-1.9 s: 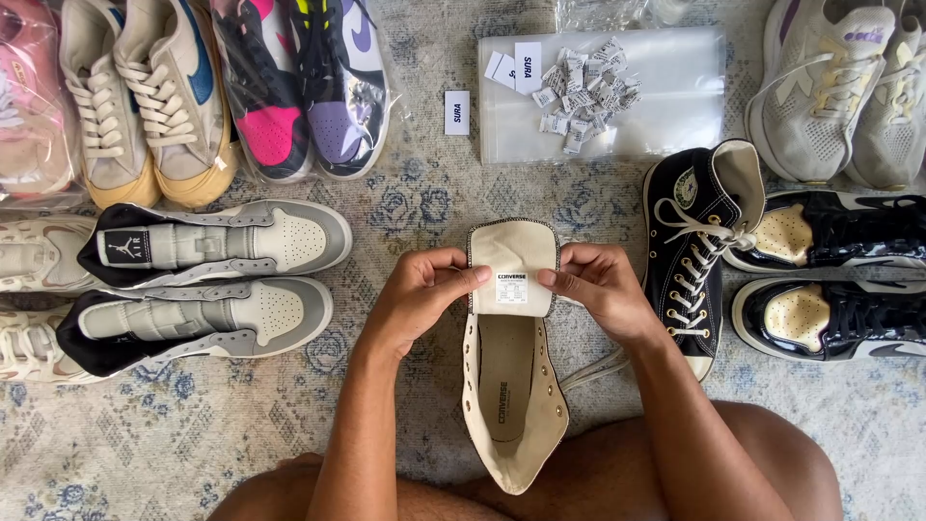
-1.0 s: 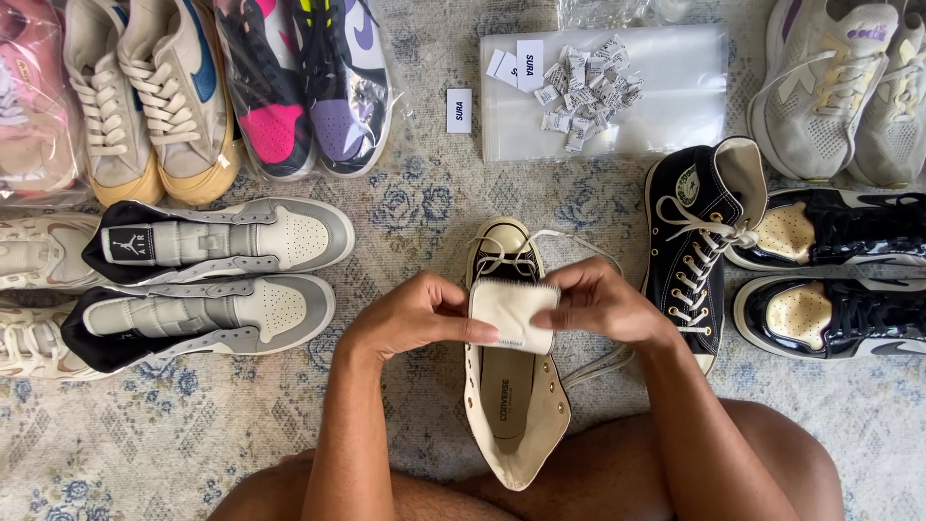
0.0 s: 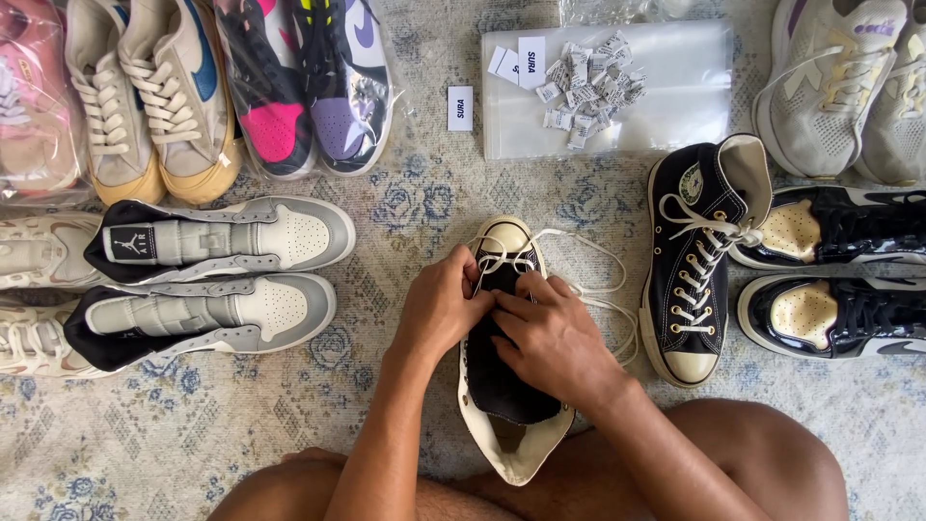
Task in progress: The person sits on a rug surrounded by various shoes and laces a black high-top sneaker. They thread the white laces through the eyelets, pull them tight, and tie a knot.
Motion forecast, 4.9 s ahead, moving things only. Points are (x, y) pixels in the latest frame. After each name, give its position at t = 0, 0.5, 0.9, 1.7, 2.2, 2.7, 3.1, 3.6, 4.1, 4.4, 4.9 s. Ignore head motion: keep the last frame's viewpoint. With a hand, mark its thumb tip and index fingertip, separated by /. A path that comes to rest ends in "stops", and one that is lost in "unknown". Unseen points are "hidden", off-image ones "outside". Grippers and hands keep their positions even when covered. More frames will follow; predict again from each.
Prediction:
black high-top sneaker: (503, 369) (500, 342) (511, 330) (507, 333) (512, 359) (524, 394) (525, 409) (536, 388) (534, 389) (533, 366) (532, 330)
left hand: (488, 298)/(471, 287) (486, 284)/(471, 285) (485, 279)/(470, 275) (480, 301)/(465, 268) (476, 366)/(507, 345) (498, 357)/(517, 343) (504, 393)/(516, 377) (500, 414)/(514, 410) (511, 318)/(525, 314) (514, 224)/(518, 215) (530, 143)/(533, 136)
right hand: (491, 333)/(503, 322) (505, 377)/(501, 325) (506, 379)/(511, 374) (531, 387)/(504, 367) (534, 403)/(504, 398) (557, 365)/(551, 354) (582, 358)/(583, 350) (584, 410)/(577, 418) (588, 320)/(595, 308) (589, 233)/(601, 205) (561, 236)/(560, 235)

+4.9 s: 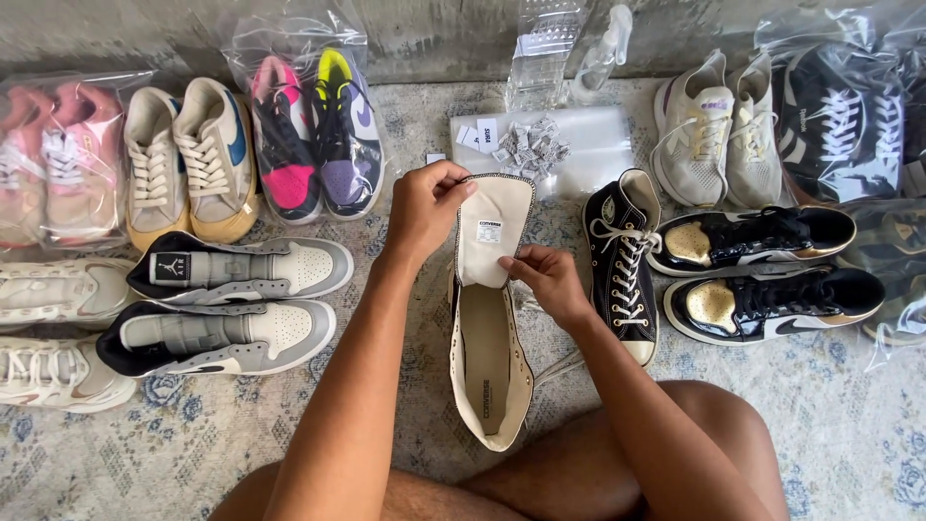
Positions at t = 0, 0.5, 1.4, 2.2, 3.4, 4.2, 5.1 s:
black high-top sneaker: (488, 336) (487, 338) (487, 356) (489, 362) (483, 358) (482, 350) (485, 350)
left hand: (470, 187)/(472, 183) (464, 221)/(465, 213) (458, 306)/(459, 310) (458, 316)/(461, 316) (463, 274)/(467, 287) (459, 261)/(463, 274) (466, 264)/(463, 285)
right hand: (504, 262)/(504, 263) (516, 267)/(515, 276) (515, 299)/(515, 302) (516, 321)/(516, 309) (509, 278)/(509, 273) (503, 290)/(506, 281) (505, 288)/(511, 284)

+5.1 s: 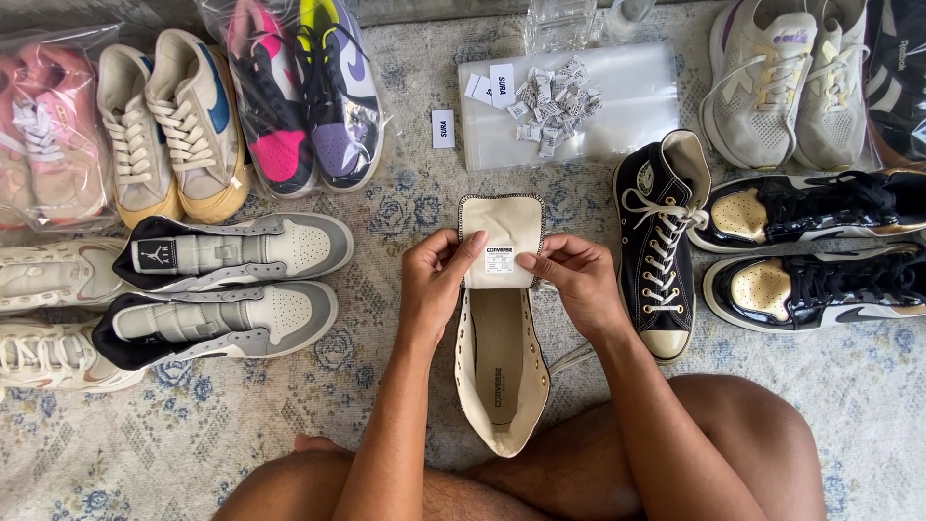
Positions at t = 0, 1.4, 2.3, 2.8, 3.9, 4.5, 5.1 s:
left hand: (480, 235)/(475, 258) (487, 245)/(472, 207) (490, 256)/(498, 226) (496, 261)/(497, 219) (483, 250)/(484, 215) (483, 251)/(462, 195) (475, 251)/(488, 254)
right hand: (525, 257)/(533, 252) (534, 250)/(549, 210) (533, 249)/(535, 216) (532, 250)/(537, 213) (535, 248)/(565, 187) (535, 249)/(542, 231) (534, 255)/(534, 257)

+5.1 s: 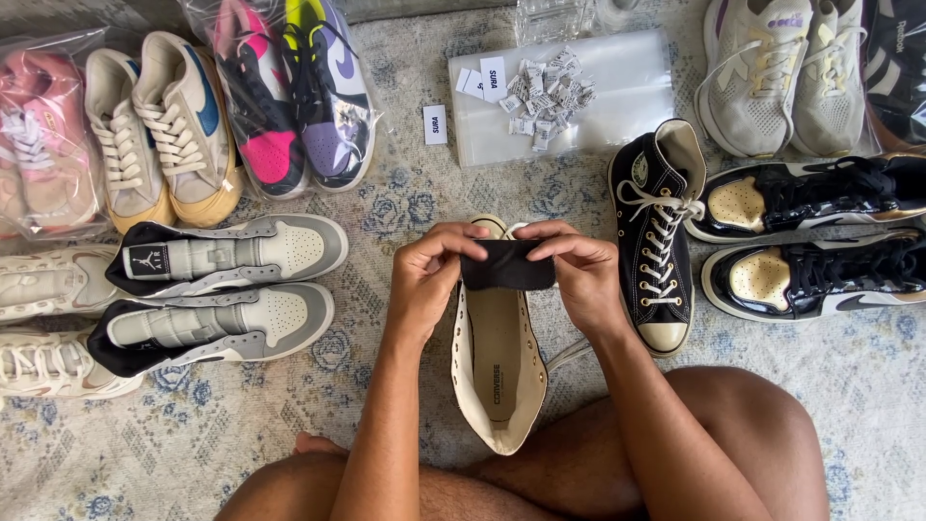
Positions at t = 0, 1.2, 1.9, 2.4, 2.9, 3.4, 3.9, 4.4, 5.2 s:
black high-top sneaker: (498, 333) (494, 331) (495, 335) (496, 331) (498, 327) (498, 322) (489, 337) (493, 334) (455, 312)
left hand: (473, 248)/(485, 251) (479, 360)/(483, 351) (466, 294)/(453, 293) (477, 324)/(459, 329) (517, 348)/(477, 341) (509, 371)/(482, 343) (504, 380)/(497, 373) (474, 365)/(476, 371) (399, 286)/(422, 277)
right hand: (532, 252)/(533, 254) (526, 375)/(520, 370) (523, 295)/(559, 313) (509, 344)/(537, 358) (522, 329)/(519, 339) (530, 341)/(519, 329) (524, 353)/(509, 367) (529, 329)/(516, 329) (497, 361)/(500, 269)

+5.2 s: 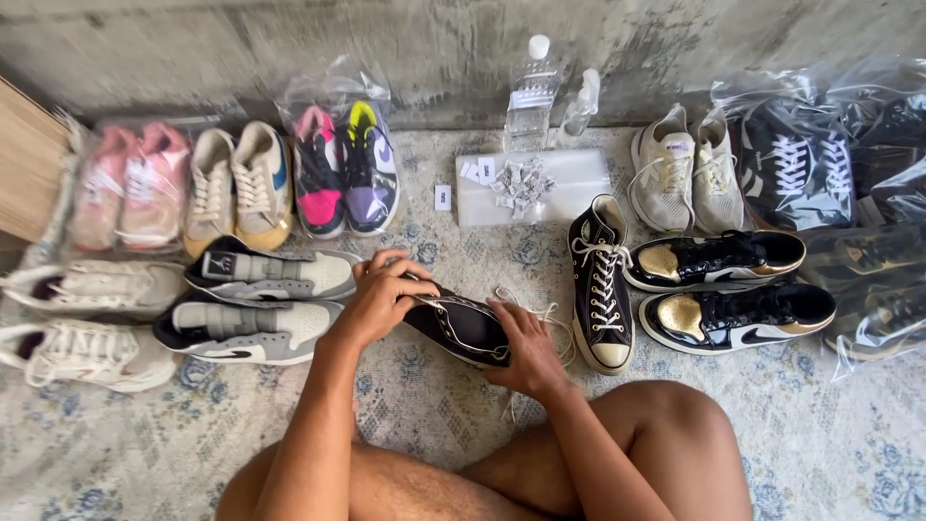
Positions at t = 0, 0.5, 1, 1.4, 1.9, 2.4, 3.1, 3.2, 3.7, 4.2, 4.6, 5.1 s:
black high-top sneaker: (456, 324) (444, 299) (441, 301) (445, 285) (451, 291) (452, 299) (443, 304) stops
white shoelace: (538, 313) (538, 313) (538, 313) (526, 324) (530, 334) (535, 336) (508, 334) (484, 348) (477, 347) (470, 352) (454, 355) (442, 347)
left hand: (418, 297)/(435, 291) (423, 265)/(445, 256) (431, 283)/(410, 236) (485, 340)/(472, 353) (489, 355)/(486, 358) (492, 371)/(487, 374) (468, 347)/(470, 351) (459, 341)/(463, 343) (453, 337)/(463, 326) (410, 388)/(411, 391) (387, 334)/(380, 337) (471, 354)/(460, 338)
right hand: (486, 378)/(489, 299) (456, 375)/(483, 300) (466, 370)/(502, 324) (491, 348)/(506, 352) (499, 360)/(498, 358) (502, 374)/(490, 368) (489, 352)/(479, 353) (494, 350)/(488, 351) (495, 343)/(500, 359) (504, 328)/(506, 344) (486, 300)/(486, 324) (475, 290)/(473, 313)

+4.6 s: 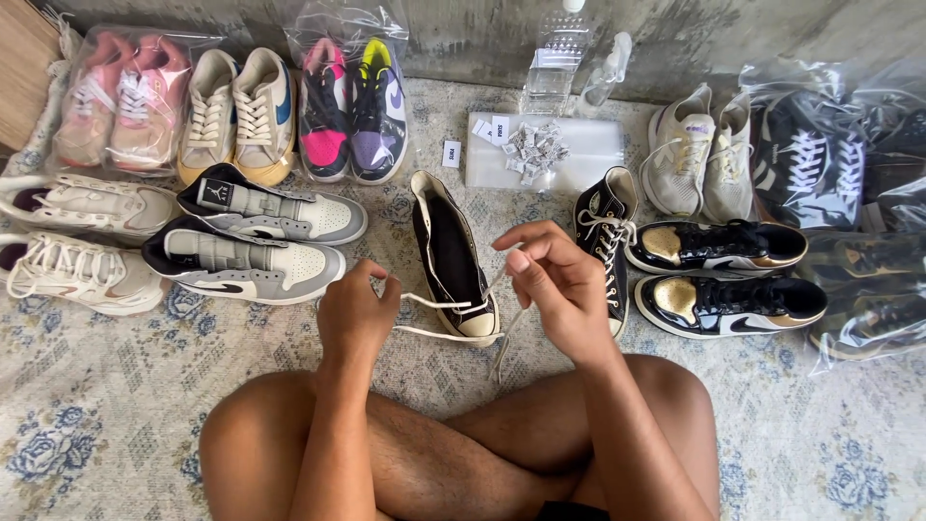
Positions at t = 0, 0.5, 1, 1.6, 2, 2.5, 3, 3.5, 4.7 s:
white shoelace: (470, 308) (479, 292) (486, 292) (490, 315) (480, 312) (478, 314) (496, 310) (475, 321) (490, 299)
left hand: (394, 282)/(385, 285) (473, 313)/(463, 296) (487, 305)/(479, 298) (458, 312)/(451, 296) (457, 317)/(455, 302) (462, 322)/(462, 302) (490, 307)/(503, 296) (456, 297)/(465, 274) (468, 309)/(473, 313)
right hand: (518, 253)/(513, 278) (518, 238)/(510, 262) (527, 211)/(528, 237) (508, 296)/(510, 317) (496, 323)/(511, 315) (480, 322)/(489, 323) (482, 320)/(491, 292) (484, 308)/(481, 302) (488, 289)/(492, 277)

